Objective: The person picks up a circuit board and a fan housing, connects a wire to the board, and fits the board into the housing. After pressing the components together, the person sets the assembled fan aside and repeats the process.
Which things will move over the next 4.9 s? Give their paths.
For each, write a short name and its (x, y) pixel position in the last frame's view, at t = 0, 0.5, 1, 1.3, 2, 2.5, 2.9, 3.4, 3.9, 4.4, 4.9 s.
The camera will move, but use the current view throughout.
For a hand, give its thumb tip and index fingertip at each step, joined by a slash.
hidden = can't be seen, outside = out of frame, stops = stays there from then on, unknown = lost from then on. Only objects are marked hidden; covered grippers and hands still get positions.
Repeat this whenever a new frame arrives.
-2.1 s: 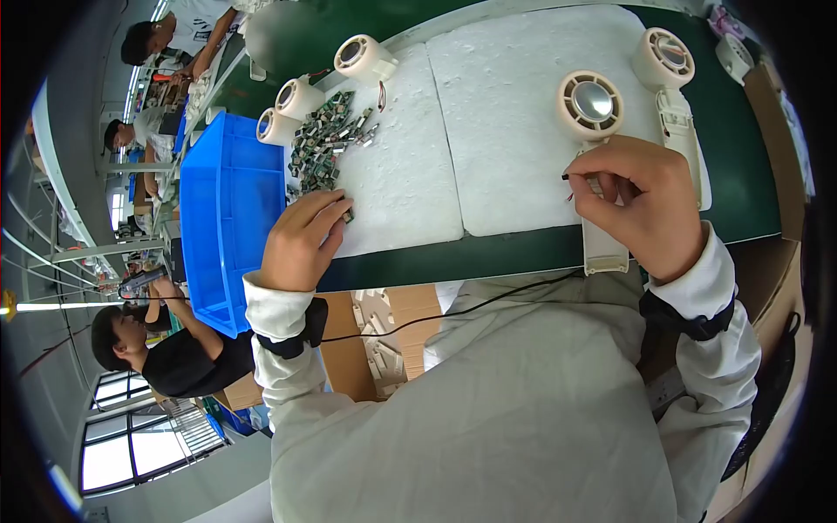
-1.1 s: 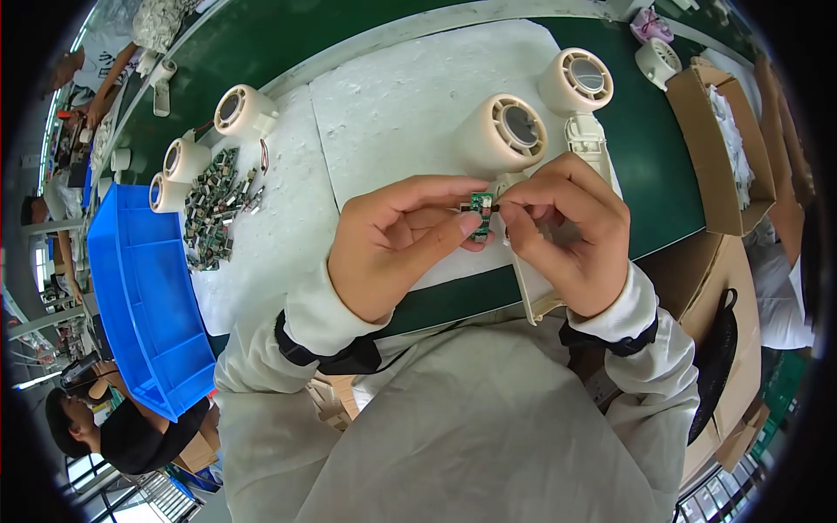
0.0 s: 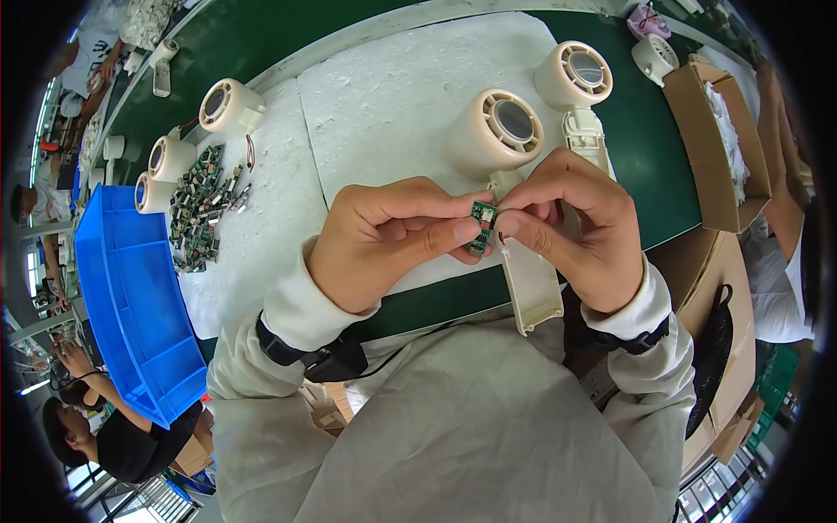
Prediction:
cream handheld fan housing: (509, 194) (503, 186) (506, 182) (510, 184) (509, 190) (559, 206) (590, 229) outside hidden hidden hidden
small green circuit board: (481, 226) (467, 204) (470, 205) (473, 210) (493, 226) (552, 241) (548, 274) outside hidden hidden hidden
cream handheld fan housing: (162, 65) (162, 65) (162, 65) (162, 65) (162, 65) (162, 65) (162, 65) (162, 65) (162, 65) outside outside
left hand: (460, 235)/(487, 200) (454, 208)/(472, 172) (460, 210)/(475, 176) (458, 215)/(478, 181) (455, 238)/(486, 207) (438, 238)/(468, 203) (457, 265)/(447, 173) outside (297, 37)/(305, 26) outside/(238, 18) outside/(246, 1)
right hand: (503, 230)/(504, 212) (508, 220)/(503, 201) (505, 239)/(490, 222) (518, 231)/(512, 210) (514, 231)/(511, 215) (477, 240)/(484, 225) (470, 237)/(476, 225) (521, 220)/(540, 183) (563, 157)/(578, 122) (551, 167)/(567, 127) (566, 149)/(575, 113)

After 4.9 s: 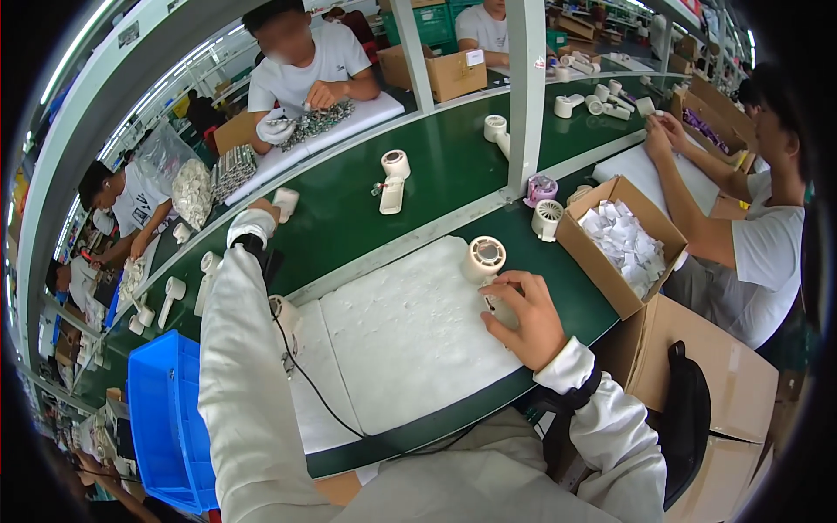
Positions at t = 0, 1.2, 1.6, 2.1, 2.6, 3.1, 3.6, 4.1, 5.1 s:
cream handheld fan housing: (281, 207) (431, 334) (445, 361) (440, 371) (446, 370) (464, 347) stops
small green circuit board: hidden hidden hidden hidden hidden hidden (383, 362) (389, 351) (438, 365)
small green circuit board: hidden hidden hidden hidden hidden hidden (390, 360) (405, 344) (402, 337)
left hand: (280, 213)/(268, 218) (422, 358)/(411, 346) (425, 376)/(409, 376) (420, 397)/(409, 397) (339, 387)/(332, 378) (290, 374)/(283, 366) (372, 374)/(378, 358) (390, 359)/(394, 345) (431, 369)/(440, 354)
right hand: (488, 320)/(486, 295) (451, 343)/(438, 324) (442, 374)/(440, 364) (437, 384)/(431, 374) (451, 381)/(448, 372) (464, 353)/(463, 344) (462, 355)/(458, 344) (461, 362)/(457, 352) (465, 372)/(459, 364)

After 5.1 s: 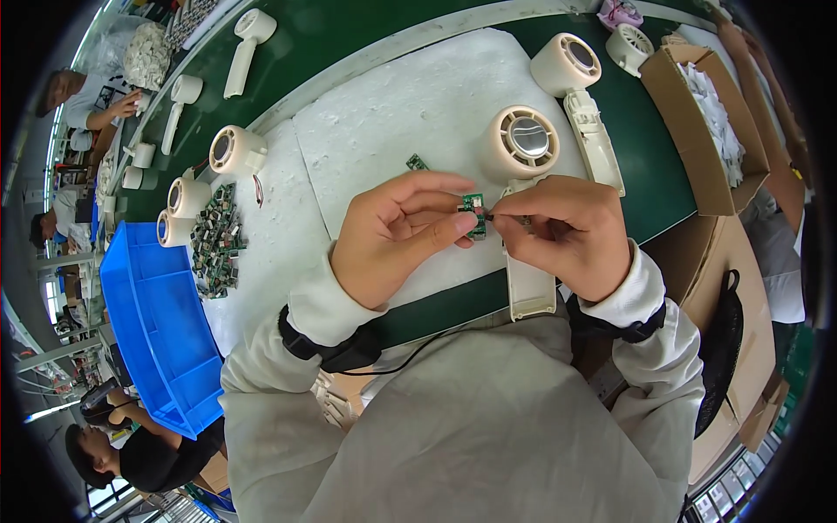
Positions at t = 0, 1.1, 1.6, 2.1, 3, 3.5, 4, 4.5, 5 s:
cream handheld fan housing: (526, 199) (511, 200) (507, 199) (513, 192) (504, 187) (507, 178) outside outside outside
small green circuit board: (472, 216) (477, 221) (471, 208) (472, 208) (486, 196) (476, 191) outside outside outside
cream handheld fan housing: (246, 50) (246, 50) (246, 50) (246, 50) (246, 50) (246, 50) (246, 50) outside (419, 54)
left hand: (462, 222)/(477, 197) (462, 231)/(480, 211) (461, 214)/(472, 190) (463, 214)/(476, 187) (458, 223)/(483, 189) (492, 246)/(475, 136) outside (362, 1)/outside (392, 45)/(424, 61)
right hand: (511, 231)/(504, 217) (502, 232)/(497, 218) (494, 250)/(484, 236) (512, 210)/(508, 192) (497, 221)/(501, 213) (498, 203)/(499, 169) (518, 176)/(526, 131) (509, 175)/(510, 152) (529, 172)/(527, 138)

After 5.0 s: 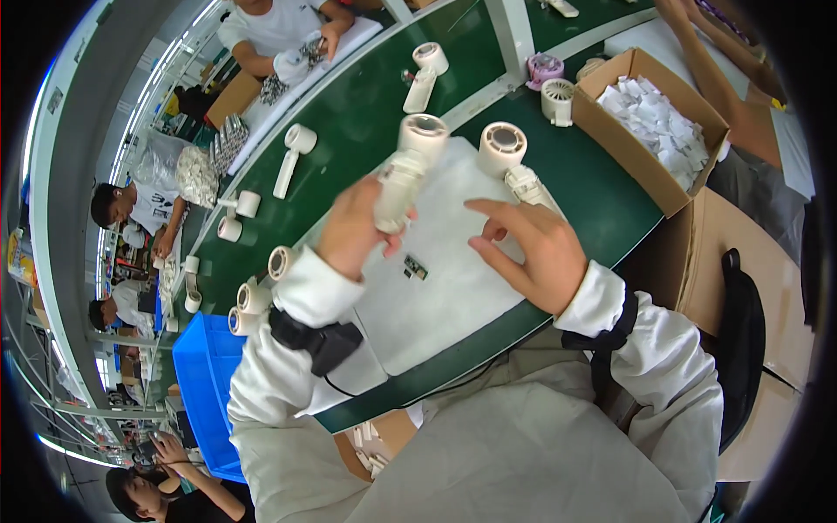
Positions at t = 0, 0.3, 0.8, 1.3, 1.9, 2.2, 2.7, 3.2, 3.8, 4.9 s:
small green circuit board: (415, 268) (415, 268) (415, 268) (415, 268) (415, 268) (415, 268) (419, 265) (452, 289) (458, 291) (461, 300)
cream handheld fan housing: (408, 170) (467, 256) (471, 257) (483, 275) (476, 277) (481, 278) (487, 276) (483, 273) (478, 275) (475, 279)
left hand: (375, 178)/(404, 181) (451, 286)/(459, 282) (451, 281)/(443, 272) (448, 305)/(438, 304) (455, 291)/(447, 291) (452, 301)/(445, 295) (416, 279)/(417, 261) (439, 288)/(451, 270) (450, 299)/(456, 272) (452, 307)/(465, 281)
right hand: (485, 245)/(475, 221) (480, 256)/(465, 235) (480, 273)/(467, 255) (478, 290)/(476, 278) (476, 292)/(473, 279) (479, 296)/(474, 285) (484, 292)/(477, 279) (484, 290)/(477, 276) (487, 292)/(479, 278) (482, 300)/(478, 286)

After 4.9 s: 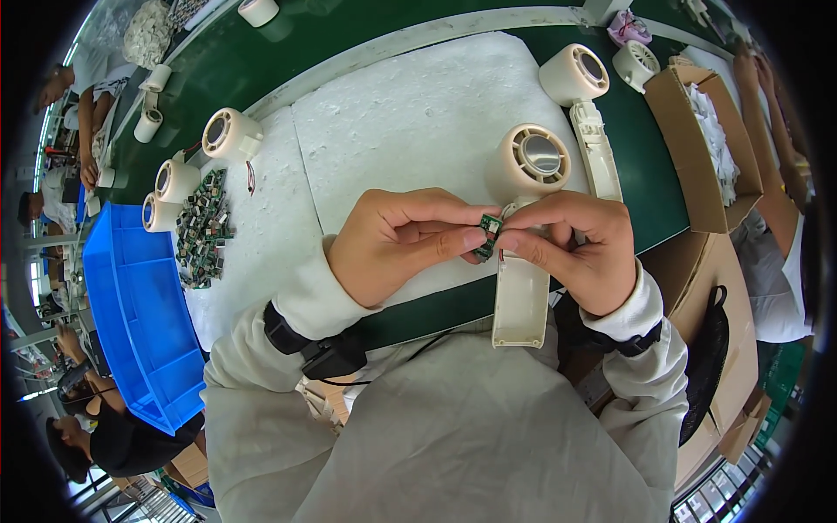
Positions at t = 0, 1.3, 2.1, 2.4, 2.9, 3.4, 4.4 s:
small green circuit board: (487, 237) (483, 221) (498, 218) (499, 227) (500, 216) (456, 138) hidden
cream handheld fan housing: (526, 220) (521, 215) (521, 211) (522, 212) (530, 209) (497, 166) outside
cream handheld fan housing: (259, 10) (259, 10) (259, 10) (259, 10) (259, 10) (259, 10) outside
left hand: (469, 243)/(495, 213) (472, 224)/(487, 201) (464, 235)/(496, 210) (468, 241)/(503, 219) (463, 237)/(502, 207) (451, 150)/(466, 132) outside
right hand: (508, 244)/(508, 225) (503, 254)/(501, 233) (516, 235)/(517, 217) (514, 244)/(517, 230) (498, 236)/(502, 228) (536, 206)/(534, 191) (501, 243)/(506, 231)

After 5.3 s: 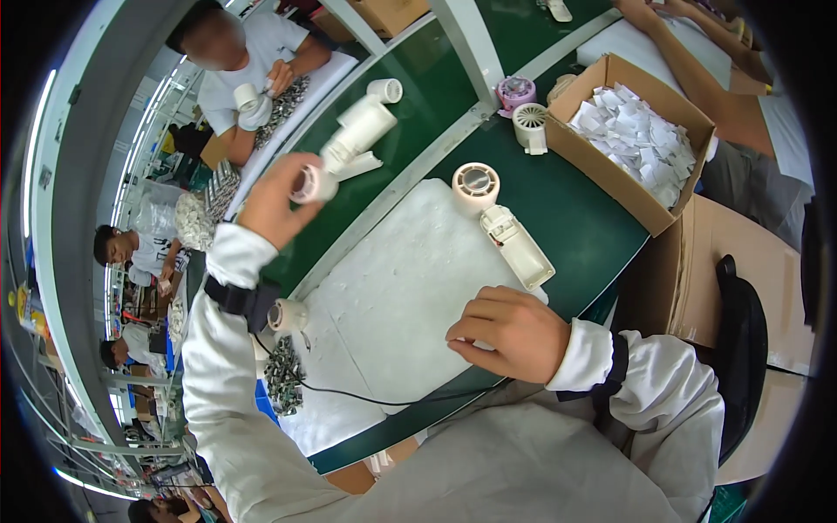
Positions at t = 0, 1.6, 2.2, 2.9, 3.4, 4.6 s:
cream handheld fan housing: (337, 154) (426, 343) (420, 355) (417, 355) (415, 357) (421, 361)
left hand: (312, 207)/(316, 168) (427, 358)/(414, 350) (420, 373)/(410, 373) (422, 373)/(412, 378) (421, 374)/(412, 382) (297, 388)/(284, 381)
right hand: (462, 349)/(456, 339) (433, 349)/(416, 336) (441, 356)/(416, 344) (439, 358)/(410, 346) (429, 361)/(406, 350) (430, 366)/(422, 358)

